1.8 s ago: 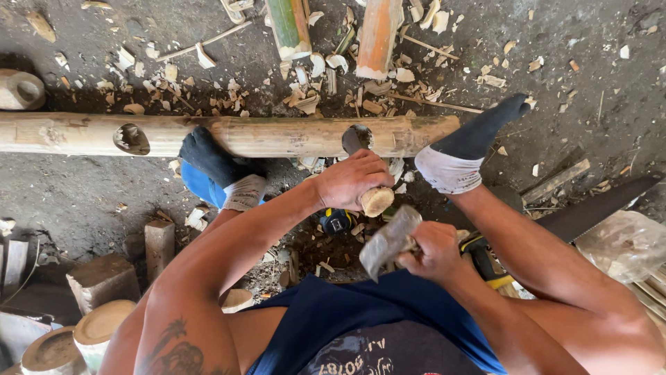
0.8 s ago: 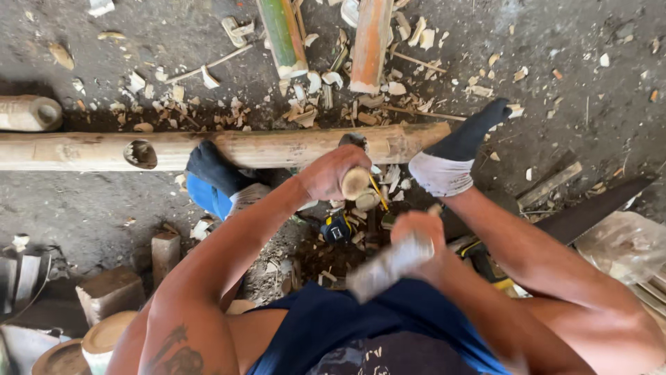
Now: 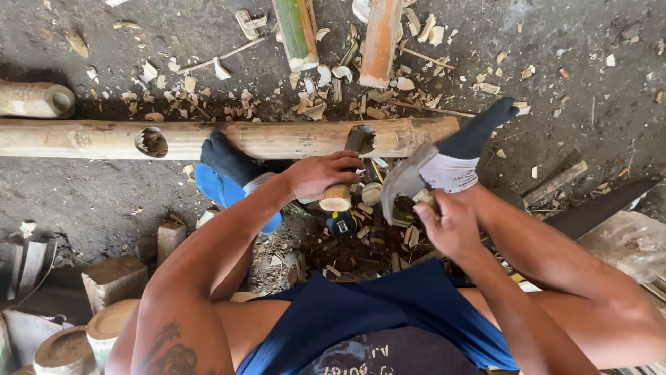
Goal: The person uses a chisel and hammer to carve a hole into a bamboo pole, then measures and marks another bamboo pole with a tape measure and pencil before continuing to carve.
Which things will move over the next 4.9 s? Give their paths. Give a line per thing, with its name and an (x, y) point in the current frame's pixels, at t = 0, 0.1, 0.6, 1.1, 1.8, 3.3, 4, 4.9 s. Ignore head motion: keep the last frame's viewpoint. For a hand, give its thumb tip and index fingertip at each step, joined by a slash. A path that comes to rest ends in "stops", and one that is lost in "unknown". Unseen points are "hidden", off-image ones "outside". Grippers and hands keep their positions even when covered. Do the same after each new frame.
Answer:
wooden-handled chisel: (344, 173) (344, 172) (333, 163) (344, 150) (357, 37) (364, 175) (362, 175) (372, 174)
claw hammer: (421, 195) (409, 205) (368, 193) (358, 207) (474, 159) (412, 229) (405, 227) (418, 247)
left hand: (337, 187)/(359, 180) (341, 186)/(357, 178) (340, 178)/(357, 161) (343, 168)/(355, 153) (386, 63)/(362, 3) (359, 192)/(384, 180) (360, 196)/(379, 181) (367, 190)/(388, 171)
right hand: (415, 208)/(428, 207) (405, 216)/(418, 211) (359, 206)/(380, 198) (344, 218)/(371, 204) (464, 159)/(470, 159) (398, 238)/(416, 219) (394, 240)/(415, 223) (397, 234)/(417, 219)

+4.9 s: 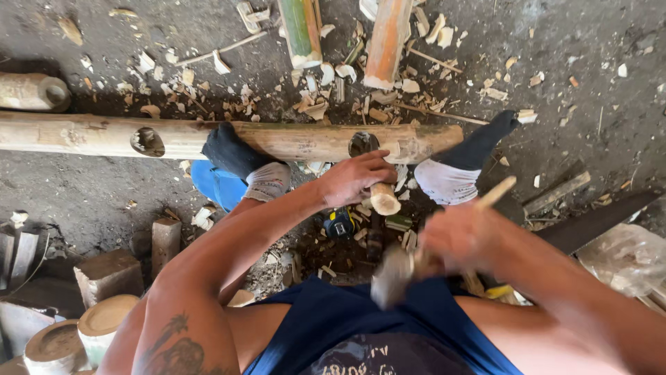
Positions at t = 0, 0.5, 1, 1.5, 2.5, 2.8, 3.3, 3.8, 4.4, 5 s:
wooden-handled chisel: (376, 180) (386, 189) (387, 180) (385, 180) (352, 181) (349, 175) (350, 167) (350, 166) (355, 143) (360, 81)
claw hammer: (421, 258) (425, 244) (432, 237) (436, 215) (413, 237) (403, 215) (368, 225) (363, 241) (395, 155) (464, 146)
left hand: (370, 195)/(392, 178) (384, 211)/(411, 200) (389, 200)/(410, 190) (392, 200)/(411, 179) (343, 180)/(368, 182) (341, 180)/(366, 178) (353, 185)/(366, 170) (354, 175)/(363, 163) (371, 164)/(385, 147) (367, 103)/(361, 84)
right hand: (401, 244)/(421, 230) (420, 261)/(445, 249) (419, 250)/(443, 233) (431, 229)/(453, 216) (404, 254)/(425, 237) (392, 232)/(415, 218) (362, 245)/(387, 224) (360, 259)/(389, 235) (383, 168)/(404, 168) (459, 157)/(458, 168)

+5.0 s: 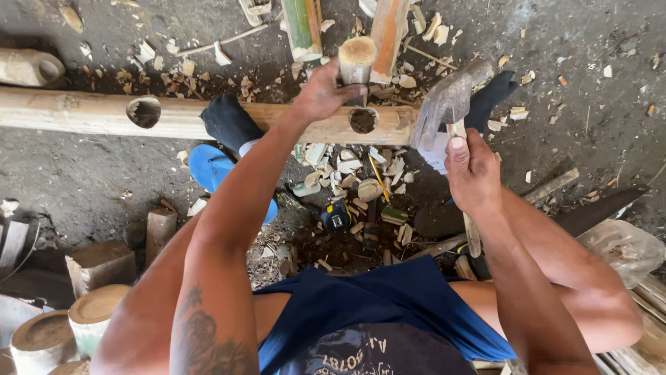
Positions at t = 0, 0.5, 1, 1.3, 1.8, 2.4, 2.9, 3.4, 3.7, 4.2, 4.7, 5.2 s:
wooden-handled chisel: (357, 71) (373, 93) (362, 76) (367, 94) (353, 76) (356, 88) (370, 94) (364, 85) (367, 125) (364, 95) (345, 83) (329, 120)
claw hammer: (457, 130) (452, 128) (416, 62) (393, 69) (435, 88) (393, 92) (397, 73) (425, 36) (401, 60) (416, 68) (425, 123) (424, 127)
left hand: (363, 93)/(358, 75) (375, 106)/(378, 81) (367, 98)/(377, 74) (376, 113)/(377, 91) (366, 97)/(364, 77) (368, 105)/(375, 71) (374, 114)/(373, 86) (369, 101)/(367, 85) (366, 139)/(375, 122) (368, 118)/(373, 98) (354, 90)/(347, 55) (349, 120)/(343, 117)
right hand: (452, 139)/(451, 152) (449, 133)/(452, 141) (414, 82)/(420, 89) (394, 71)/(405, 85) (433, 98)/(444, 110) (394, 95)/(404, 101) (397, 77)/(404, 89) (421, 60)/(429, 59) (402, 67)/(407, 81) (412, 84)/(418, 90) (422, 126)/(417, 133) (419, 130)/(420, 139)

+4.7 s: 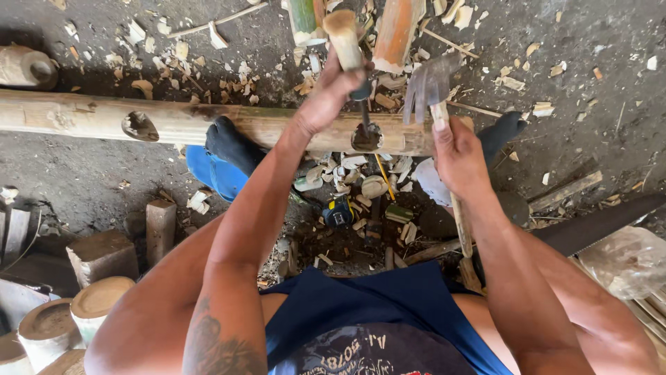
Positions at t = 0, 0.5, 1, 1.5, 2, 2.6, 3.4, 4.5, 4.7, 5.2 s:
wooden-handled chisel: (354, 71) (334, 116) (328, 136) (325, 137) (375, 159) (403, 104) (372, 142) (376, 169) (363, 137) (321, 62)
claw hammer: (441, 120) (440, 127) (356, 126) (345, 135) (383, 153) (478, 141) (415, 126) (420, 185) (409, 177) (381, 191)
left hand: (364, 80)/(357, 37) (356, 112)/(350, 108) (363, 120)/(353, 104) (363, 134)/(357, 124) (396, 159)/(396, 144) (415, 104)/(417, 77) (385, 143)/(380, 125) (383, 175)/(391, 157) (371, 121)/(361, 93) (331, 79)/(347, 68)
right hand: (438, 124)/(431, 129) (435, 132)/(434, 139) (353, 126)/(377, 124) (344, 151)/(375, 139) (383, 164)/(404, 153) (476, 153)/(480, 157) (415, 149)/(432, 147) (409, 190)/(424, 186) (406, 184)/(421, 177) (369, 189)/(371, 179)

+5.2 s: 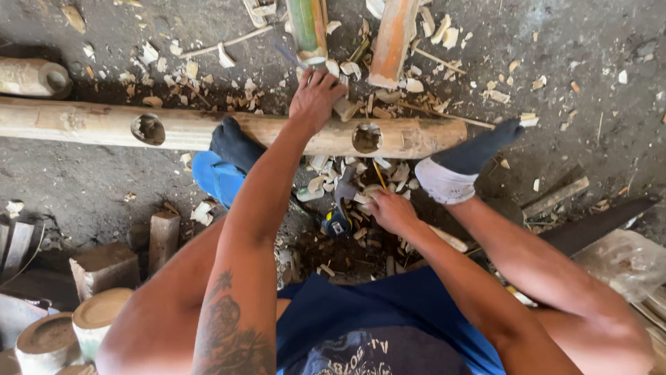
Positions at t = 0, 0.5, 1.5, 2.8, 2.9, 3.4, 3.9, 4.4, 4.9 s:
claw hammer: (380, 206) (378, 199) (388, 199) outside (575, 25) (503, 36) (413, 182) (379, 201) (384, 208)
short orange-yellow bamboo tube: (393, 39) (391, 14) (364, 72) (434, 84) (439, 83) (423, 97) (421, 296) (452, 158) (458, 167)
left hand: (330, 104)/(344, 93) (347, 98)/(354, 86) (386, 96)/(350, 37) (456, 92)/outside (464, 91)/outside (452, 95)/(428, 1) (379, 329)/(435, 282) (447, 200)/(444, 61) (508, 198)/(499, 120)
right hand: (368, 205)/(369, 195) (369, 75)/(388, 69) (393, 212)/(397, 196) outside (621, 132)/(665, 87) (537, 124)/(557, 83) (415, 199)/(416, 193) (378, 204)/(383, 196) (475, 113)/(442, 105)

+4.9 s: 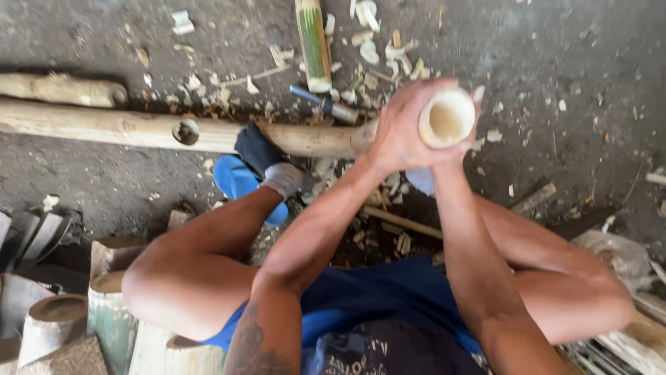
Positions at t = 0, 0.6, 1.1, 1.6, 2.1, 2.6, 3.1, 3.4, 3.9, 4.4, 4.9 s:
long bamboo pole with carved holes: (221, 135) (221, 135) (221, 135) (221, 135) (199, 113) (203, 91) (304, 70) (338, 35) (294, 7) outside (243, 37)
short orange-yellow bamboo tube: (421, 125) (412, 74) (392, 89) (361, 18) (387, 6) stops
left hand: (457, 146)/(442, 85) (434, 115)/(407, 11) (423, 95)/(426, 59) (350, 127)/(342, 119) (274, 133)/(273, 134) (197, 124)/(196, 143) (231, 88)/(251, 71) (237, 73)/(254, 42) (294, 70)/(274, 22) (281, 62)/(277, 32) (259, 60)/(264, 43)
right hand: (442, 108)/(418, 104) (482, 61)/(456, 38) (409, 98)/(396, 95) (361, 83)/(394, 62) (343, 127)/(337, 145) (389, 101)/(392, 101) (444, 87)/(443, 88) (483, 64)/(481, 58) (549, 57)/(510, 34) (530, 61)/(499, 40) (484, 95)/(460, 88)

